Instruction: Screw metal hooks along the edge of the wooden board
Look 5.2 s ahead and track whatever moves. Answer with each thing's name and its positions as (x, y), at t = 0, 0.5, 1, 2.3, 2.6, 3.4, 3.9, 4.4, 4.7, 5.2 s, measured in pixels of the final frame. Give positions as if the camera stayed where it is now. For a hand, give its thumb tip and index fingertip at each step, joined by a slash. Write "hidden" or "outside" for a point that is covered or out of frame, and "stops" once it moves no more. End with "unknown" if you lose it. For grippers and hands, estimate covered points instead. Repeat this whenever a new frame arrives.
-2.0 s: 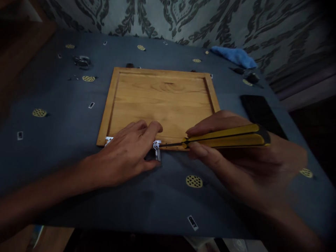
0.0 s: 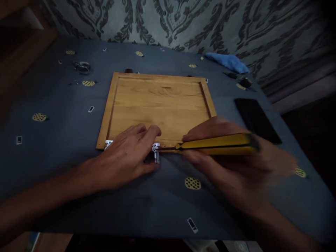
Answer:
yellow and black screwdriver: (209, 146) (208, 143) (201, 144) (196, 142) (196, 143) (192, 143) (189, 145) (190, 149) (234, 135) (209, 143)
left hand: (157, 161)/(159, 141) (154, 160)/(159, 140) (155, 160)/(159, 140) (156, 161)/(160, 139) (156, 162)/(160, 140) (158, 161)/(160, 141) (157, 160)/(157, 146) (157, 160)/(156, 147) (155, 161)/(157, 142) (155, 162)/(157, 143)
right hand: (176, 145)/(187, 147) (180, 144)/(185, 148) (175, 149)/(179, 145) (178, 152)/(168, 134) (175, 152)/(169, 140) (166, 150)/(166, 136) (166, 151)/(161, 146) (166, 153)/(158, 146) (192, 129)/(191, 124) (178, 141)/(175, 135)

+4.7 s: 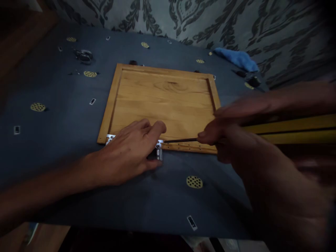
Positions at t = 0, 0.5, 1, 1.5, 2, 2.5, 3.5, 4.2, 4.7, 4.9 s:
yellow and black screwdriver: (262, 133) (225, 142) (209, 135) (208, 137) (203, 141) (203, 140) (205, 135) stops
left hand: (157, 159)/(160, 139) (158, 160)/(161, 140) (159, 160)/(163, 139) (158, 159)/(163, 139) (157, 159)/(162, 141) (158, 160)/(163, 137) (144, 121)/(152, 112) (140, 162)/(159, 130) (143, 159)/(159, 132) (144, 160)/(160, 132)
right hand: (207, 125)/(207, 119) (189, 139)/(186, 131) (187, 132)/(184, 127) (185, 132)/(183, 129) (179, 136)/(176, 131) (183, 136)/(180, 132) (189, 131)/(185, 127) (190, 133)/(186, 130) stops

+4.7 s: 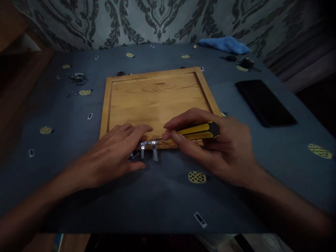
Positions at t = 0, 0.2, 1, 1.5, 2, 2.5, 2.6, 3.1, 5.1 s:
yellow and black screwdriver: (188, 133) (189, 133) (184, 134) (190, 122) (164, 111) stops
left hand: (141, 162)/(151, 134) (142, 162)/(152, 134) (143, 161)/(151, 136) (125, 150)/(125, 121) (103, 179)/(111, 155) (76, 95)/(73, 91) (71, 88)/(66, 83) (74, 76)/(67, 70) (84, 107)/(82, 107)
right hand: (168, 132)/(165, 130) (169, 131)/(166, 130) (169, 131)/(166, 129) (179, 123)/(177, 119) (165, 121)/(153, 106) (172, 117)/(160, 112) (175, 115)/(165, 112) (177, 113)/(170, 112) (184, 108)/(177, 108)

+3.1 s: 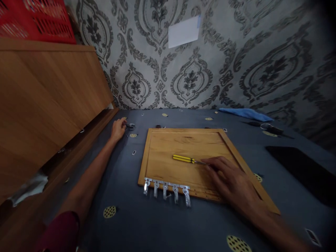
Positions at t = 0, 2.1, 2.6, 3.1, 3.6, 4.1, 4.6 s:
silver metal hook: hidden (132, 143) (140, 147) (152, 152) (169, 160) (193, 179) (202, 192)
left hand: (130, 125)/(127, 121) (131, 145)/(128, 144) unknown
right hand: (207, 167)/(200, 164) (212, 164)/(206, 162) (215, 160)/(210, 157) (209, 166)/(204, 162) (198, 175)/(192, 170) (198, 191)/(198, 193) (203, 203)/(204, 213)

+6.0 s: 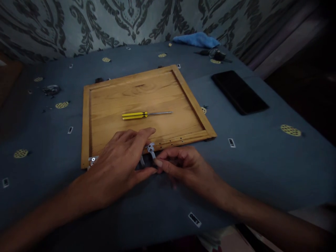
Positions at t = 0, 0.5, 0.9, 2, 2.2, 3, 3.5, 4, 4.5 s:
right hand: (149, 163)/(156, 170) (157, 159)/(156, 164) (166, 160)/(156, 155) (169, 160)/(152, 156) (170, 158)/(152, 156) (168, 159)/(153, 156) (169, 157)/(155, 155) (171, 157)/(161, 155) (170, 157)/(157, 155)

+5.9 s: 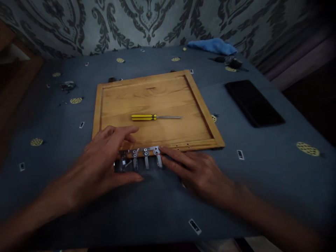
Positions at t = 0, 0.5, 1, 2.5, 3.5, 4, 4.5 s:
left hand: (142, 169)/(140, 130) (123, 151)/(120, 136) (147, 170)/(145, 140) (92, 112)/(93, 118) (67, 104)/(59, 97) (63, 111)/(58, 104) (71, 119)/(69, 115)
right hand: (178, 164)/(159, 158) (178, 164)/(160, 158) (178, 163)/(160, 158) (183, 159)/(158, 156) (181, 159)/(157, 157) (183, 159)/(154, 156) (180, 160)/(158, 157)

